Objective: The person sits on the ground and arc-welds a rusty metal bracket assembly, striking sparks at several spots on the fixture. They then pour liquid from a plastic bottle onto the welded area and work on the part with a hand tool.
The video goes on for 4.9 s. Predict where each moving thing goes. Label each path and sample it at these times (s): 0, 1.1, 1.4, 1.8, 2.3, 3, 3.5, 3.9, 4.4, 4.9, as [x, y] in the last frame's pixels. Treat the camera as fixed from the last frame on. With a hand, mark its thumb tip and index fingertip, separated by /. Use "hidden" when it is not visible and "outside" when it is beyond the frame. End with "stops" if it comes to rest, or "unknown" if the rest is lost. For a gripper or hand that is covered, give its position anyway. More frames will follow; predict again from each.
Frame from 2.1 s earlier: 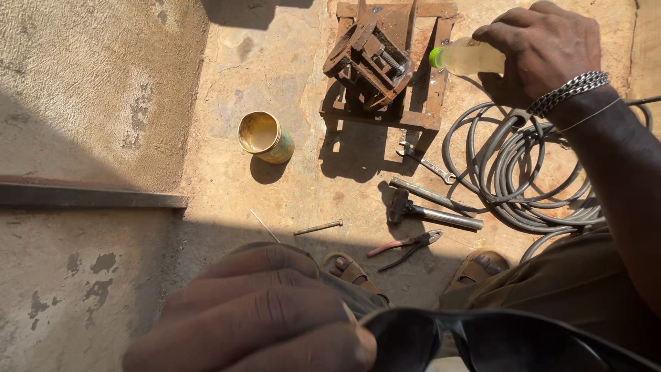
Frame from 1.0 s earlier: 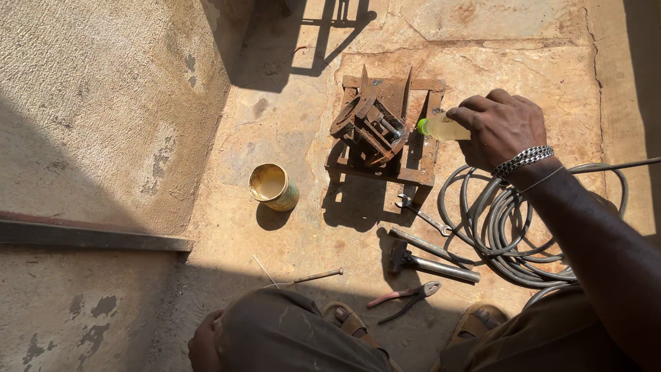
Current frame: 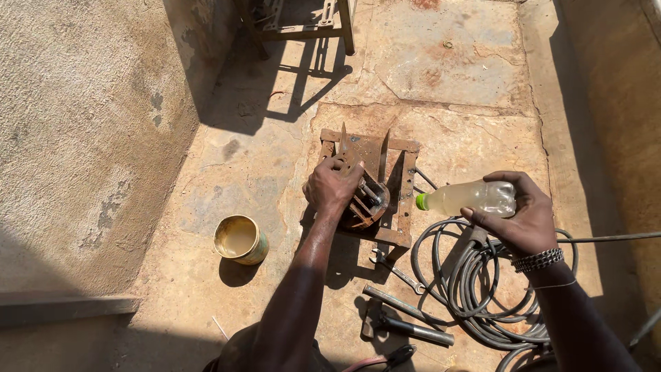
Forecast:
plastic bottle with green cap: [468, 199] [456, 189] [460, 190] [458, 195] [458, 195] [458, 195] [464, 206] [430, 284] [339, 333] [318, 320]
rusty metal bracket assembly: [359, 196] [359, 185] [360, 183] [360, 184] [361, 186] [362, 186] [361, 182] [367, 182] stops
left hand: [362, 168]/[344, 168] [345, 192]/[338, 174] [345, 189]/[337, 172] [345, 189]/[338, 172] [346, 190]/[339, 173] [348, 189]/[340, 171] [345, 187]/[338, 169] [365, 175]/[346, 154] [364, 165]/[346, 161] [368, 171]/[356, 176]
right hand: [466, 211]/[487, 177] [424, 212]/[437, 184] [426, 214]/[439, 184] [426, 217]/[439, 188] [425, 218]/[436, 191] [426, 220]/[436, 193] [434, 218]/[450, 189] [437, 267]/[456, 259] [342, 323]/[348, 293] [392, 316]/[392, 292]

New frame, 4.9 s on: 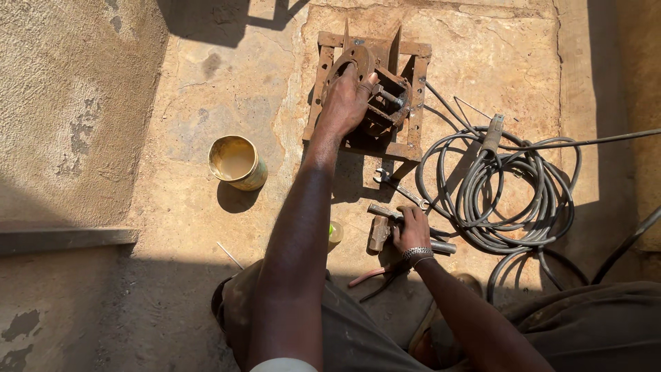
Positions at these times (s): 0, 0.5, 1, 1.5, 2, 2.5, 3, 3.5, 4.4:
green metal chisel: [407, 220] [403, 215] [428, 96] [424, 102] [456, 88] [514, 87] [463, 78] [434, 89] [419, 100]
left hand: [374, 75]/[359, 84] [371, 73]/[353, 70] [364, 62]/[354, 78] [361, 59]/[353, 79] [358, 61]/[348, 78] [357, 61]/[349, 80] [356, 58]/[346, 75] [355, 59]/[347, 77] [364, 52]/[347, 81]
right hand: [394, 230]/[394, 209] [405, 218]/[409, 208] [416, 117]/[423, 115] [439, 108]/[449, 96] [441, 97]/[443, 93] [449, 87]/[451, 88] [430, 110]/[433, 105] [435, 110]/[431, 117] [418, 123]/[418, 116]

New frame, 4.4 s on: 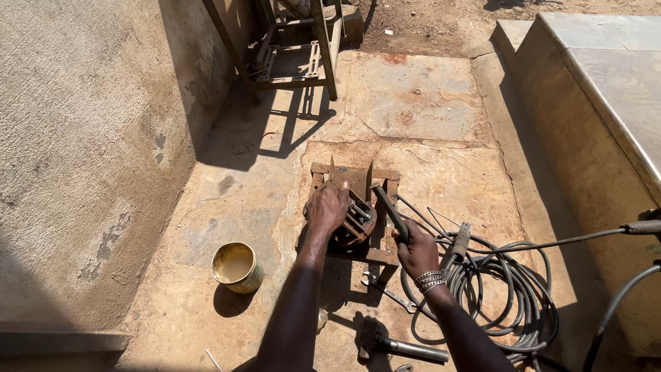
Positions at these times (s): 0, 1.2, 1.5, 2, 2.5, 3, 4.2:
green metal chisel: [393, 216] [425, 219] [441, 225] [431, 211] [472, 207] [400, 213] [388, 214]
left hand: [348, 181]/[335, 201] [348, 182]/[336, 202] [351, 185]/[339, 203] [338, 181]/[334, 198] [340, 183]/[328, 189] [341, 183]/[331, 190] [337, 186]/[322, 190]
right hand: [397, 234]/[397, 228] [393, 239]/[402, 233] [400, 238]/[409, 236] [422, 233]/[432, 232] [421, 219]/[429, 215] [404, 231]/[408, 222] [399, 240]/[401, 231]

